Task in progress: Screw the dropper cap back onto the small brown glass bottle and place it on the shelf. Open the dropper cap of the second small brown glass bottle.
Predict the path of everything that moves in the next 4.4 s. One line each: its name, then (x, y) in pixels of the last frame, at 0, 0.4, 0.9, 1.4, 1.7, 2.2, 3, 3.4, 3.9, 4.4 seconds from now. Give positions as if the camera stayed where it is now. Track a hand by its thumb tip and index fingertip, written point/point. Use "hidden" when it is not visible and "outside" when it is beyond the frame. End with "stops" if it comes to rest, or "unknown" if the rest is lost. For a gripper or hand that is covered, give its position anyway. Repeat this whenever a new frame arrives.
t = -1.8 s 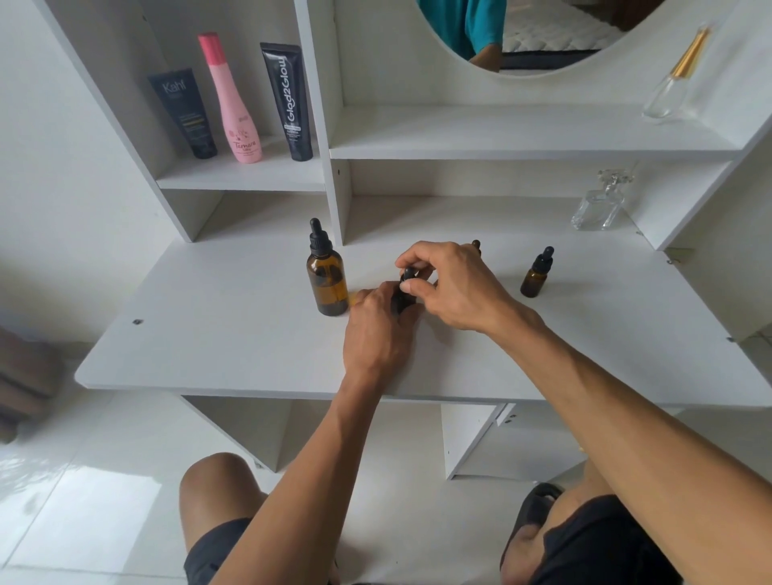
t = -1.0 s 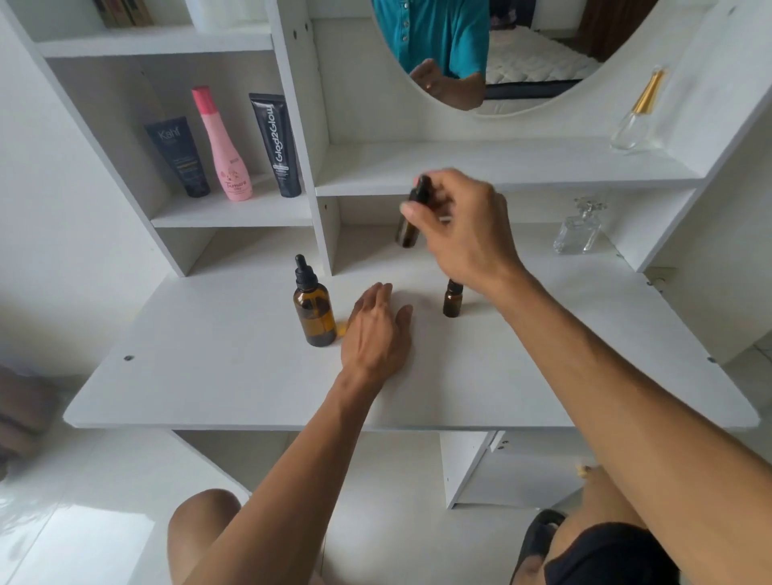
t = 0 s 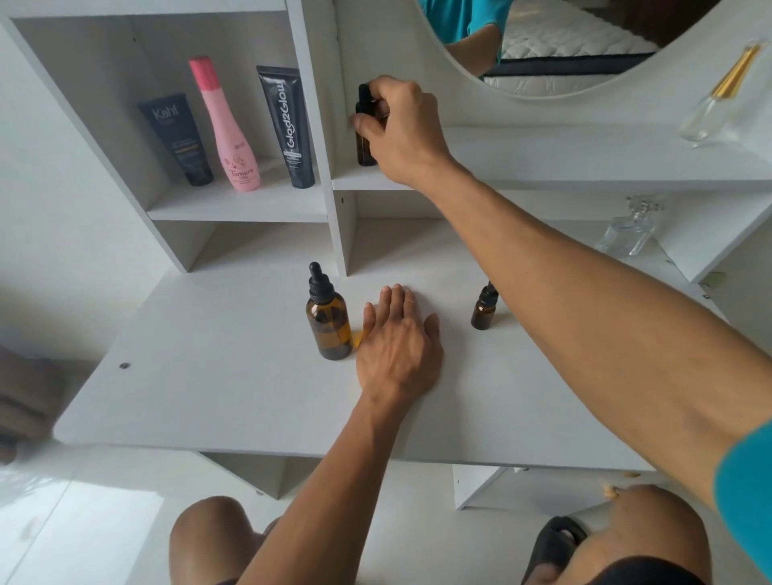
small brown glass bottle: (482, 316) (482, 316) (482, 316) (482, 316) (469, 319) (430, 344) (425, 344) stops
small black dropper cap: (489, 294) (489, 294) (489, 294) (494, 291) (483, 292) (441, 324) stops
left hand: (428, 313)/(402, 283) (428, 314)/(402, 284) (426, 317)/(404, 290) (424, 321)/(407, 304) (433, 336)/(420, 303) (447, 352)/(437, 347) (444, 348)/(428, 358) stops
right hand: (356, 115)/(367, 105) (366, 108)/(386, 85) (487, 240)/(495, 215) (478, 295)/(487, 289) (468, 296)/(476, 287) (427, 334)/(433, 313) (426, 332)/(423, 309) (430, 330)/(425, 308) (424, 336)/(419, 302) (421, 337)/(418, 311)

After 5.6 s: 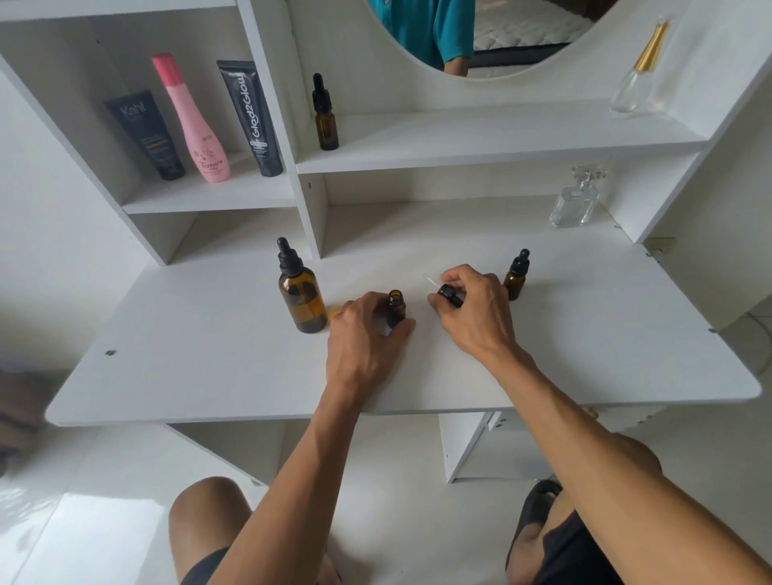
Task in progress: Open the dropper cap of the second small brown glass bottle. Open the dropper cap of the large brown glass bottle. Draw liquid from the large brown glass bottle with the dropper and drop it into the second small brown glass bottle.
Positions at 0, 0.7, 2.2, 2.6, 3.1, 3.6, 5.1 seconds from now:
large black dropper cap with glass pipette: (288, 258) (288, 258) (270, 204) (273, 215) (287, 255) (286, 252) (415, 217)
left hand: (407, 316)/(396, 307) (373, 334)/(363, 330) (322, 290)/(292, 270) stops
right hand: (431, 298)/(442, 282) (426, 276)/(434, 249) (252, 179)/(262, 180) (255, 187)/(267, 200) (269, 232)/(280, 245) (271, 231)/(278, 238) (413, 186)/(406, 197)

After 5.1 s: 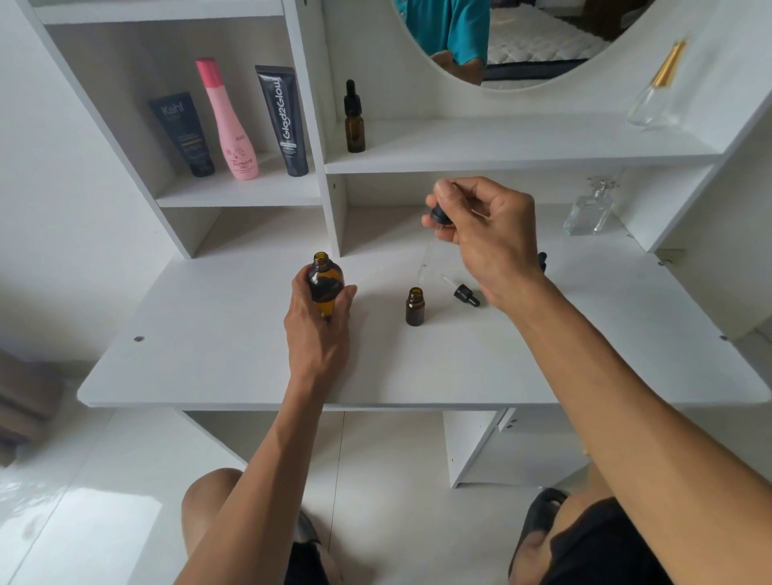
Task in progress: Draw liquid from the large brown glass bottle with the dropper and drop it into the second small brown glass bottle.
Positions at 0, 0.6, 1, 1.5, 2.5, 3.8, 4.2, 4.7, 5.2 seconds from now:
large black dropper cap with glass pipette: (440, 216) (436, 225) (427, 232) (421, 239) (426, 214) (312, 195) (315, 229) (317, 252) (317, 253)
right hand: (441, 186)/(433, 197) (434, 196)/(428, 206) (424, 203)/(420, 215) (416, 208)/(417, 223) (424, 183)/(420, 197) (302, 162)/(303, 179) (303, 202)/(308, 217) (303, 227)/(311, 242) (303, 227)/(310, 239)

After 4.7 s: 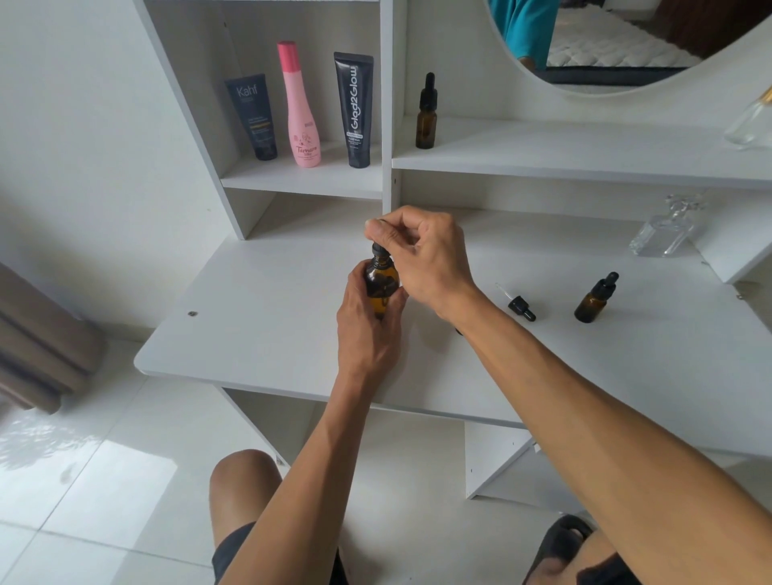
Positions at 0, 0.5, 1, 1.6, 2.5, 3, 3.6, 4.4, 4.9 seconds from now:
large black dropper cap with glass pipette: (380, 248) (380, 249) (389, 214) (421, 177) (523, 234) (508, 239) (499, 244) (497, 243) (506, 227)
right hand: (370, 222)/(374, 237) (371, 221)/(374, 234) (384, 184)/(384, 194) (425, 146)/(418, 153) (529, 200)/(523, 211) (513, 209)/(507, 219) (500, 212)/(495, 226) (494, 207)/(492, 231) (506, 193)/(503, 210)

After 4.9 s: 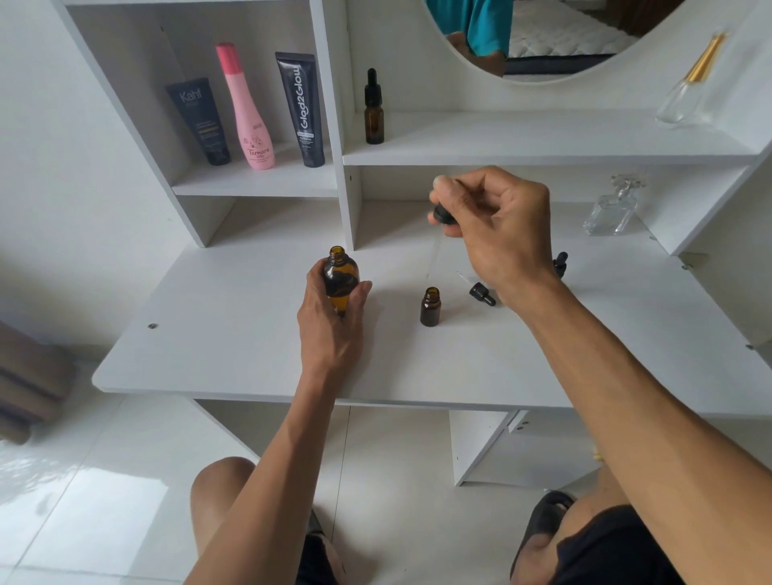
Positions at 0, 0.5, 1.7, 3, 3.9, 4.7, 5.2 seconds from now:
large black dropper cap with glass pipette: (444, 213) (325, 158) (326, 226) (327, 237) (408, 170) (444, 228) (435, 241)
right hand: (440, 181)/(440, 198) (322, 126)/(315, 135) (316, 198)/(316, 212) (315, 212)/(317, 221) (407, 133)/(404, 142) (442, 197)/(441, 205) (427, 213)/(429, 224)

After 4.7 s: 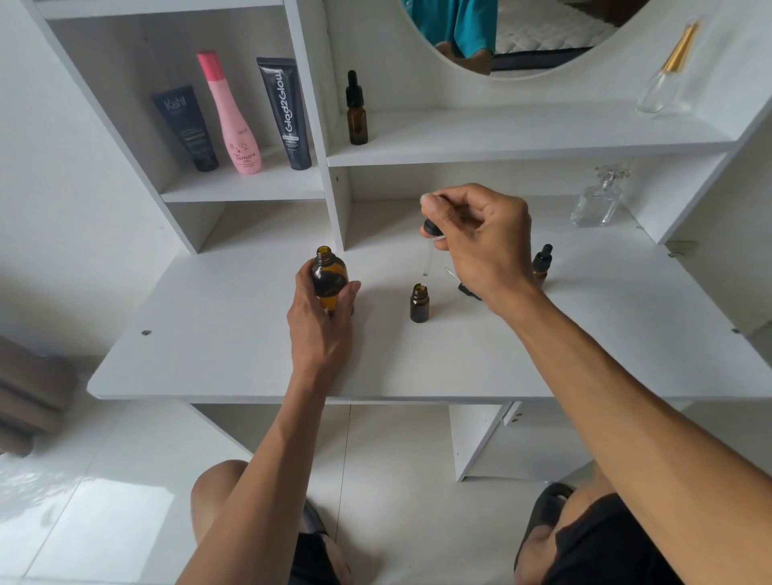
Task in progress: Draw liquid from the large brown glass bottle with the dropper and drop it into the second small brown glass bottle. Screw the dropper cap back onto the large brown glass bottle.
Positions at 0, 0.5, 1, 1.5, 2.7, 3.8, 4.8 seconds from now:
large black dropper cap with glass pipette: (432, 226) (424, 239) (423, 239) (424, 232) (320, 196) (322, 246) (323, 249)
left hand: (350, 282)/(321, 262) (349, 282)/(322, 262) (350, 282)/(322, 260) (351, 282)/(322, 261) (352, 283)/(324, 260) (347, 286)/(325, 261) (435, 305)/(396, 270)
right hand: (428, 195)/(428, 203) (415, 211)/(417, 222) (412, 206)/(418, 224) (414, 198)/(420, 218) (305, 165)/(311, 174) (298, 234)/(323, 237) (453, 286)/(468, 266)

